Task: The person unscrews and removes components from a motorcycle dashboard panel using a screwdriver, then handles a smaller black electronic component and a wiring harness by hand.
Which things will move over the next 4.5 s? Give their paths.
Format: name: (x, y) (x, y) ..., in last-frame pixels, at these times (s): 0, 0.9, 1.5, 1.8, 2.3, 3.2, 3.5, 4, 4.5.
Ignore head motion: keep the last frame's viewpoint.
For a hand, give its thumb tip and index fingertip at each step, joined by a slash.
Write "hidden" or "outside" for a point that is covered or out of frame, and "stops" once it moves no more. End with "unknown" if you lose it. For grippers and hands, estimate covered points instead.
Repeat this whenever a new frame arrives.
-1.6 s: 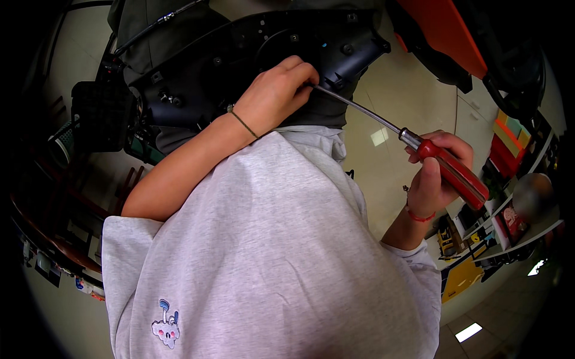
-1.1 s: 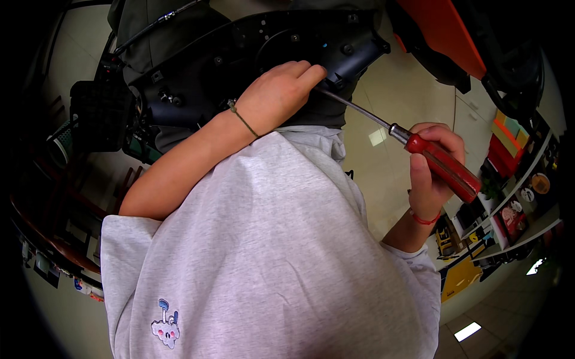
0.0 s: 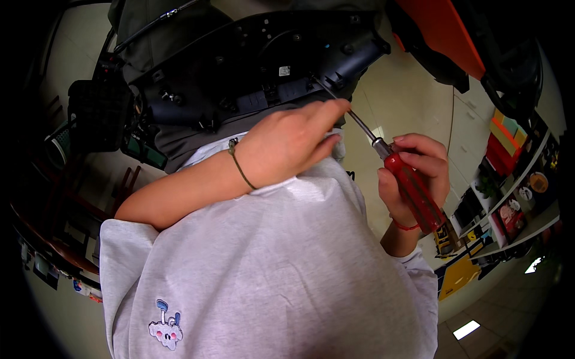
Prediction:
red-handled screwdriver: (385, 152) (388, 148) (388, 149) (387, 149) (389, 150) (395, 151) (398, 146) (396, 144) (395, 142)
small dark screw: (314, 78) (299, 77) (299, 76) (299, 75) (301, 78) (300, 80) (297, 79) (297, 79) (302, 78)
left hand: (331, 140)/(347, 107) (359, 144)/(373, 131) (370, 152)/(383, 135) (368, 153)/(382, 138) (364, 151)/(384, 139) (368, 150)/(395, 139) (369, 150)/(400, 134) stops
right hand: (366, 169)/(405, 148) (402, 205)/(415, 195) (404, 200)/(433, 181) (396, 203)/(425, 183) (406, 204)/(432, 186) (416, 208)/(441, 189) (415, 206)/(444, 186) (406, 213)/(445, 182) (410, 199)/(442, 182)

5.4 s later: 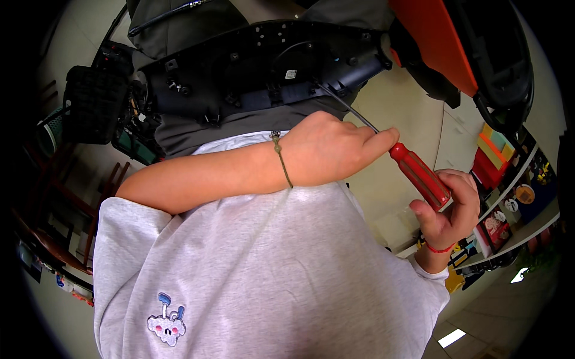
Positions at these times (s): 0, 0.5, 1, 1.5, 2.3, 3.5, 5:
red-handled screwdriver: (392, 145) (384, 148) (377, 147) (386, 156) (385, 154) (420, 160) (328, 184)
left hand: (369, 149)/(386, 135) (360, 151)/(383, 132) (264, 134)/(273, 122) (164, 90)/(162, 79) (167, 85)/(164, 79) (252, 129)/(257, 119) (272, 114)/(286, 103)
right hand: (396, 201)/(440, 173) (382, 205)/(424, 179) (362, 188)/(397, 150) (374, 169)/(396, 152) (374, 170)/(400, 149) (448, 182)/(441, 154) (306, 223)/(327, 194)

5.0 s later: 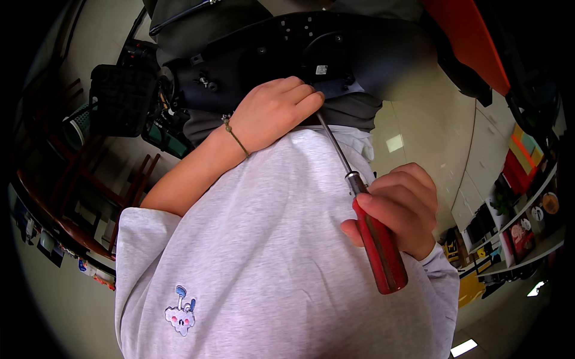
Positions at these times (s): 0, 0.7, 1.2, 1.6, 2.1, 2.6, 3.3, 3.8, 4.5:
red-handled screwdriver: (358, 186) (333, 170) (329, 176) (326, 178) (326, 179) (324, 180) (333, 167) (330, 166) (338, 158)
small dark screw: hidden (311, 84) (307, 83) (309, 84) (309, 85) (308, 85) (309, 83) (302, 85) (299, 86)
left hand: (303, 109)/(317, 98) (296, 128)/(315, 97) (292, 121)/(299, 95) (295, 116)/(301, 93) (296, 114)/(303, 92) (297, 114)/(303, 93) (296, 121)/(301, 94) (350, 228)/(353, 226) (359, 231)/(363, 220)
right hand: (334, 224)/(357, 197) (314, 203)/(331, 180) (311, 209)/(326, 188) (316, 206)/(321, 193) (315, 206)/(320, 193) (317, 202)/(317, 195) (313, 202)/(333, 177) (324, 185)/(326, 162) (336, 174)/(344, 149)

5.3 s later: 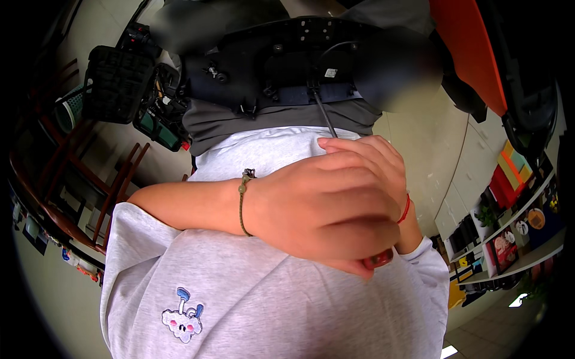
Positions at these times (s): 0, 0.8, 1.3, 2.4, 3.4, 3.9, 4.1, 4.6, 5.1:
left hand: (365, 273)/(376, 229) (355, 284)/(376, 235) (361, 273)/(386, 235) (376, 259)/(380, 238) (382, 250)/(390, 228) (382, 250)/(385, 237) (385, 258)/(387, 244) (384, 270)/(395, 242) (372, 259)/(389, 235)
right hand: (331, 179)/(331, 149) (336, 164)/(346, 145) (336, 173)/(344, 147) (342, 196)/(348, 172) (343, 203)/(361, 173) (356, 204)/(365, 176) (348, 204)/(356, 177) (355, 200)/(365, 183) (362, 193)/(369, 171)

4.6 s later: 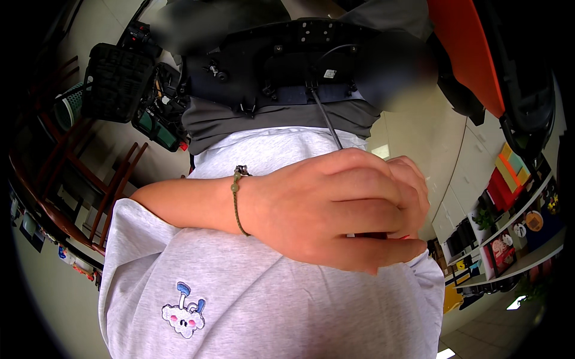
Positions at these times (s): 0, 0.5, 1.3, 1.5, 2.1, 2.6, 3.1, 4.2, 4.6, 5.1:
red-handled screwdriver: (349, 162) (353, 162) (349, 165) (357, 166) (364, 180) (365, 196) (398, 191) (397, 204) (398, 200) (377, 207)
small dark screw: hidden hidden hidden hidden hidden (219, 92) (236, 115) (231, 107) (224, 97) (224, 88)
left hand: (383, 268)/(393, 240) (371, 258)/(387, 233) (213, 93)/(218, 81) (190, 83)/(194, 70) (202, 73)/(203, 63) (216, 100)/(213, 87) (231, 121)/(232, 110) (227, 112)/(230, 101) (218, 104)/(223, 93) (211, 85)/(230, 87)
right hand: (353, 199)/(363, 181) (361, 192)/(367, 170) (333, 203)/(349, 186) (344, 204)/(358, 193) (352, 222)/(368, 217) (372, 252)/(402, 232) (430, 243)/(445, 212) (417, 268)/(444, 233) (416, 266)/(445, 217) (381, 269)/(422, 237)

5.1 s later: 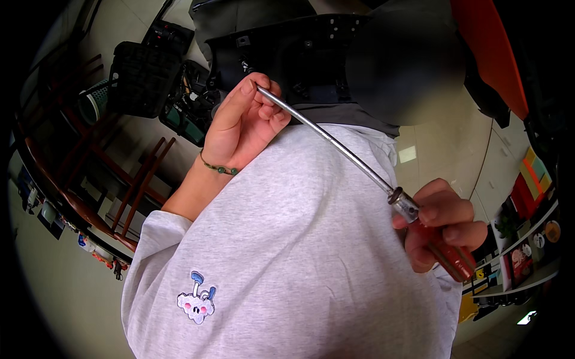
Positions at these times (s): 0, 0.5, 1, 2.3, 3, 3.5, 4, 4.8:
red-handled screwdriver: (404, 206) (371, 223) (337, 185) (306, 166) (311, 162) (305, 165) stops
small dark screw: (254, 84) (292, 102) (302, 98) (293, 84) (294, 84) (297, 84) (298, 84) (304, 85)
left hand: (241, 82)/(260, 84) (286, 98)/(300, 102) (300, 103)/(321, 98) (297, 106)/(311, 124) (299, 105)/(306, 121) (292, 109)/(303, 116) (293, 103)/(301, 116) (292, 103)/(300, 118)
right hand: (405, 269)/(446, 237) (363, 267)/(390, 267) (330, 223)/(345, 222) (299, 216)/(301, 205) (288, 213)/(306, 185) (290, 215)/(283, 205) (299, 249)/(277, 265) (295, 262)/(274, 275)

